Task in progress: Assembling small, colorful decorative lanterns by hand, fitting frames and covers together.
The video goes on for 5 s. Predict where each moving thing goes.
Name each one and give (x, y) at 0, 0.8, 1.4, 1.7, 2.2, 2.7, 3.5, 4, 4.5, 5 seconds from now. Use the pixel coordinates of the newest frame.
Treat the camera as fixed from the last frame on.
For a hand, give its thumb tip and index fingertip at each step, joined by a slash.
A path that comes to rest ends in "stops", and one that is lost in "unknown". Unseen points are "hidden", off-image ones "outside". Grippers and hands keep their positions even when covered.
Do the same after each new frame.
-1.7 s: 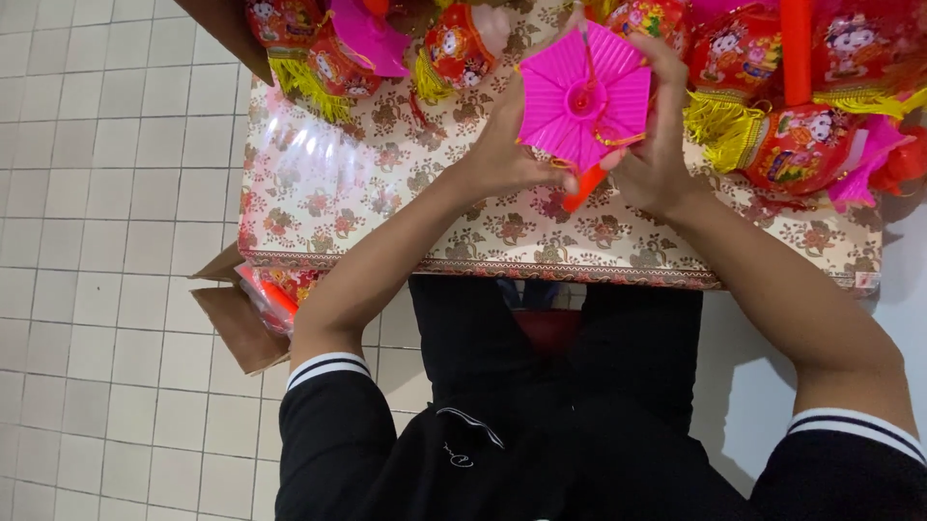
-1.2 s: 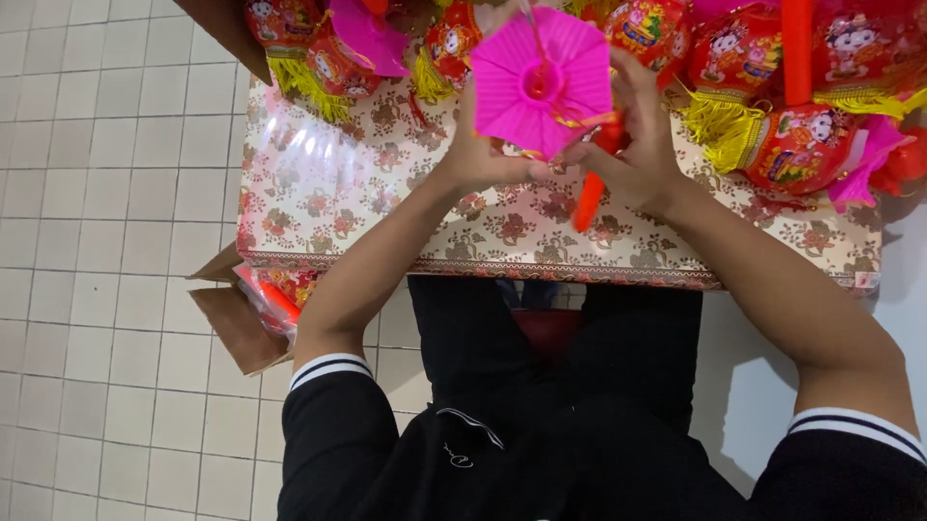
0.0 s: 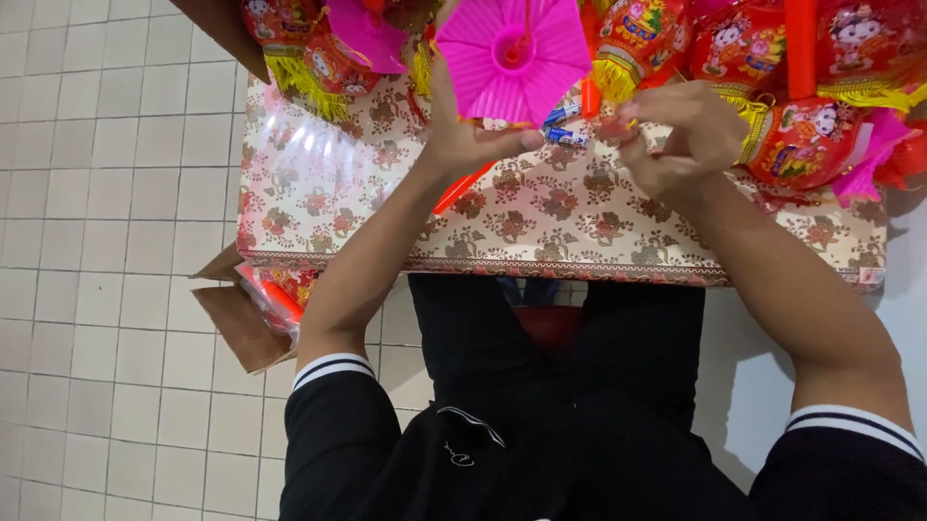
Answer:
pink hexagonal lantern canopy: (513, 52) (526, 59) (487, 36) (479, 42) (513, 64) (536, 79) (576, 127) (577, 122) stops
orange plastic lantern handle: (462, 187) (462, 187) (474, 167) (471, 172) (479, 172) (471, 171) (469, 191) (469, 191) (453, 138) (464, 122)
left hand: (537, 138)/(475, 34) (543, 148)/(492, 33) (503, 115)/(485, 98) (453, 109)/(455, 65) (490, 152)/(511, 74) (537, 168)/(529, 52) (573, 208)/(591, 78) (581, 205)/(595, 72) (571, 185)/(583, 62) (585, 188)/(588, 71)
right hand: (641, 112)/(629, 114) (572, 137)/(573, 135) (565, 141)/(574, 143) (578, 113)/(579, 111) (577, 124)/(573, 139) (628, 62)/(616, 46) (598, 110)/(604, 103) (599, 114)/(606, 111) (582, 122)/(598, 107) (580, 125)/(600, 114)

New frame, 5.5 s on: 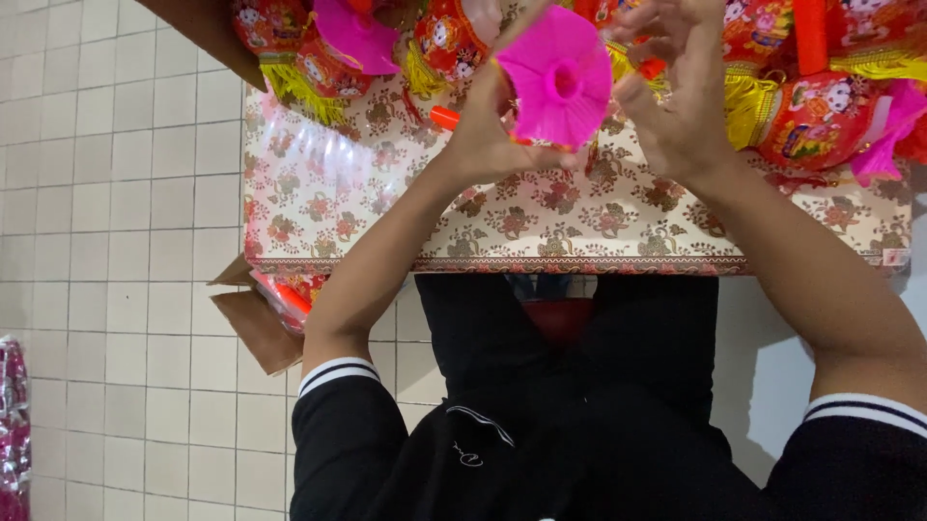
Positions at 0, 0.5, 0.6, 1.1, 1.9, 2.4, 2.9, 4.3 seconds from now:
pink hexagonal lantern canopy: (558, 78) (564, 56) (570, 50) (560, 61) (545, 48) (519, 36) (453, 25) (478, 31)
orange plastic lantern handle: (469, 124) (469, 124) (469, 124) (469, 124) (469, 124) (463, 103) (467, 95) (440, 113)
left hand: (572, 166)/(535, 15) (540, 161)/(549, 25) (539, 121)/(542, 13) (545, 86)/(528, 16) (522, 83)/(502, 30) (505, 71)/(477, 26) (458, 51)/(416, 7) (478, 49)/(431, 18)
right hand: (623, 79)/(650, 5) (625, 83)/(621, 80) (641, 68)/(630, 70) (627, 65)/(620, 69) (621, 117)/(613, 96) (669, 89)/(642, 85) (589, 99)/(572, 110) (542, 166)/(548, 174)

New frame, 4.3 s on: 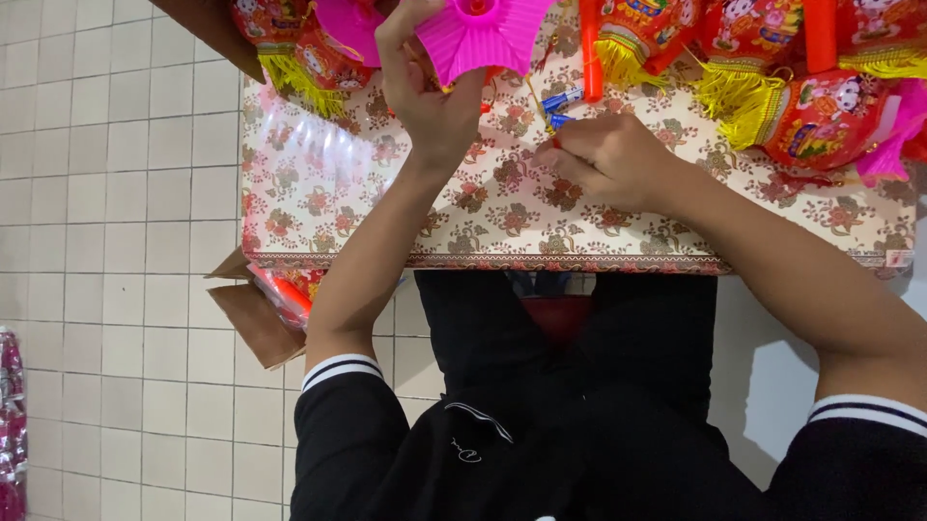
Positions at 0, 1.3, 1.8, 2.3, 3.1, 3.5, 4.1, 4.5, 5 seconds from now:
pink hexagonal lantern canopy: (481, 25) (630, 24) (660, 24) (692, 25) (704, 29) (638, 78) (642, 75) (613, 89) (589, 104)
orange plastic lantern handle: (442, 109) (524, 101) (544, 97) (564, 93) (570, 99) (565, 129) (572, 126) (531, 164) hidden
left hand: (480, 42)/(433, 10) (554, 65)/(541, 57) (553, 104)/(587, 106) (570, 147)/(535, 146) (579, 132)/(563, 130) (558, 92)/(559, 93) (546, 86)/(533, 109) (535, 117)/(507, 140) (560, 125)/(539, 145)
right hand: (544, 162)/(550, 171) (687, 22)/(663, 13) unknown

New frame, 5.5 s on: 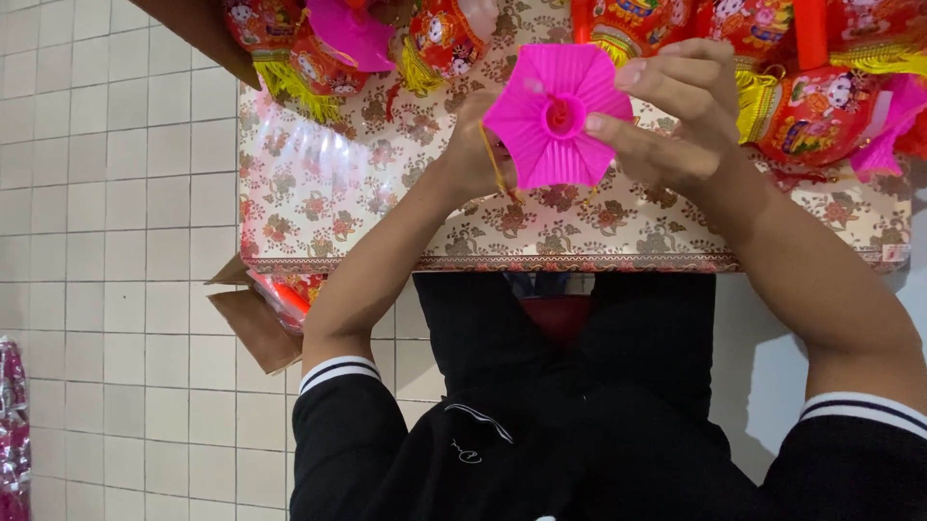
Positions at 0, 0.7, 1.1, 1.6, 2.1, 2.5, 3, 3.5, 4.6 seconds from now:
pink hexagonal lantern canopy: (559, 116) (576, 117) (575, 109) (573, 99) (571, 101) (557, 99) (525, 62) (453, 20) (492, 32)
orange plastic lantern handle: hidden hidden (463, 209) (468, 205) (477, 207) (485, 204) (495, 182) (477, 189) (453, 153)
left hand: (563, 138)/(544, 147) (577, 147)/(560, 131) (572, 129)/(559, 126) (566, 125)/(548, 120) (562, 119)/(544, 125) (556, 121)/(538, 124) (535, 100)/(512, 77) (474, 50)/(450, 91) (501, 79)/(498, 114)
right hand: (598, 108)/(600, 121) (589, 104)/(590, 102) (583, 103)/(588, 104) (589, 85)/(593, 97) (574, 105)/(587, 90) (580, 103)/(572, 90) (637, 50)/(613, 37) (605, 67)/(582, 66) (548, 139)/(570, 124)

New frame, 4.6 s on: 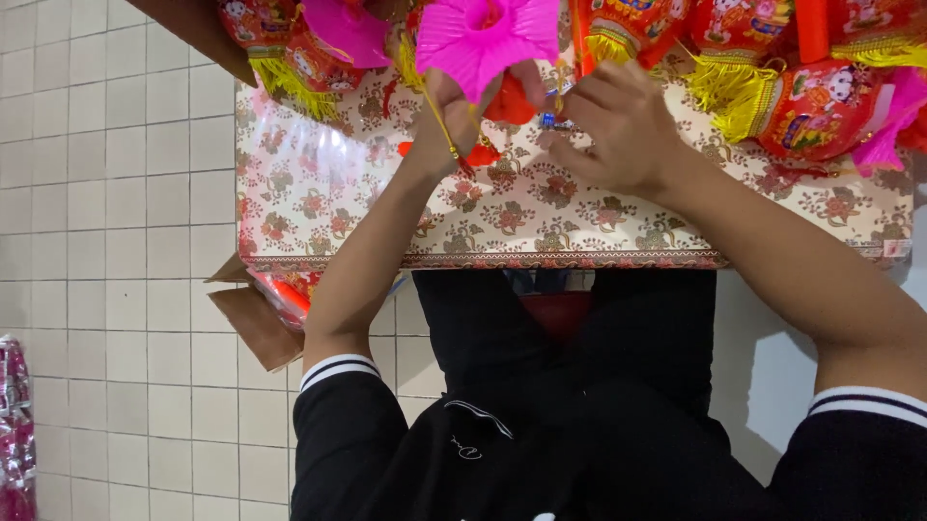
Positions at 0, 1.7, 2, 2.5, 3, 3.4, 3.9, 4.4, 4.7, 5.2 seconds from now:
pink hexagonal lantern canopy: (487, 29) (322, 38) (346, 37) (378, 14) (447, 31) (550, 111) (540, 116) (525, 94) (522, 84) (525, 93)
red lantern body with yellow tassel: (440, 35) (440, 35) (440, 35) (443, 41) outside outside outside (615, 28) (609, 33) (603, 50)
orange plastic lantern handle: (449, 152) (347, 137) (346, 139) (342, 132) (356, 125) (387, 130) (387, 130) (379, 125) stops
left hand: (496, 77)/(494, 112) (348, 55)/(360, 38) (380, 48)/(370, 35) (387, 42)/(405, 56) (449, 66)/(452, 74) (543, 133)/(542, 117) (534, 131)/(521, 128) (526, 112)/(522, 110) (519, 95)/(508, 111) (516, 108)/(532, 124)
right hand: (544, 137)/(566, 121) (606, 64)/outside (582, 44)/outside (473, 76)/(477, 31) (500, 22)/outside outside (702, 9)/outside (636, 72)/outside (623, 84)/(651, 20) (621, 117)/(625, 45)

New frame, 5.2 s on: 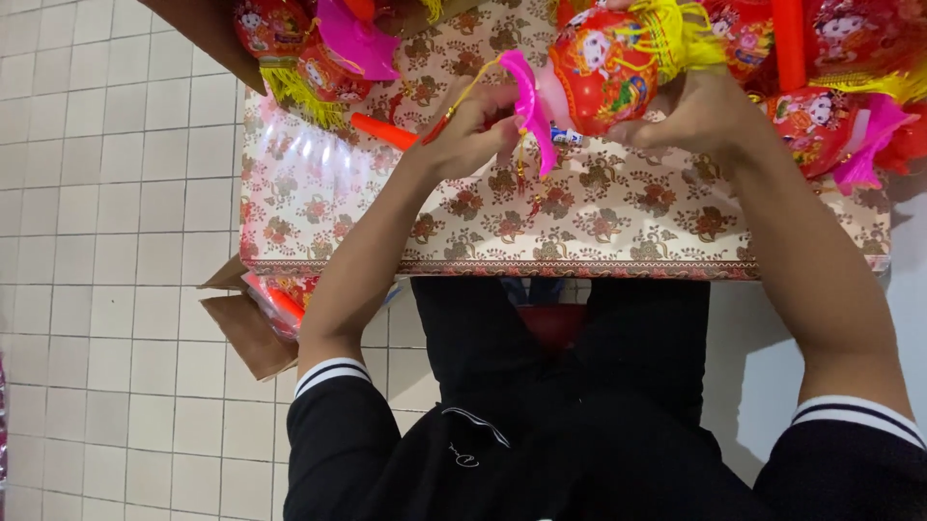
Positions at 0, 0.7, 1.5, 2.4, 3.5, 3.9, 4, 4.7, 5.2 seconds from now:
pink hexagonal lantern canopy: (530, 110) (519, 92) (518, 77) (513, 75) (512, 71) (528, 74) (533, 74) (507, 72) (505, 73)
red lantern body with yellow tassel: (604, 72) (602, 86) (587, 81) (576, 78) (585, 67) (590, 68) (591, 71) (578, 66) (576, 69)
orange plastic lantern handle: (391, 133) (389, 127) (389, 126) (389, 131) (388, 108) (394, 105) (398, 109) hidden hidden
left hand: (521, 123)/(536, 139) (508, 100)/(516, 115) (503, 86)/(506, 115) (498, 61)/(515, 110) (497, 68)/(505, 47) (513, 78)/(520, 66) (512, 77)/(523, 64) (499, 71)/(503, 36) (499, 73)/(504, 43)
right hand: (619, 136)/(623, 70) (601, 140)/(627, 47) (574, 130)/(616, 52) (599, 82)/(599, 99) (578, 122)/(617, 44) (621, 77)/(636, 11) (633, 59)/(618, 21) (580, 107)/(605, 79) (586, 89)/(602, 45)

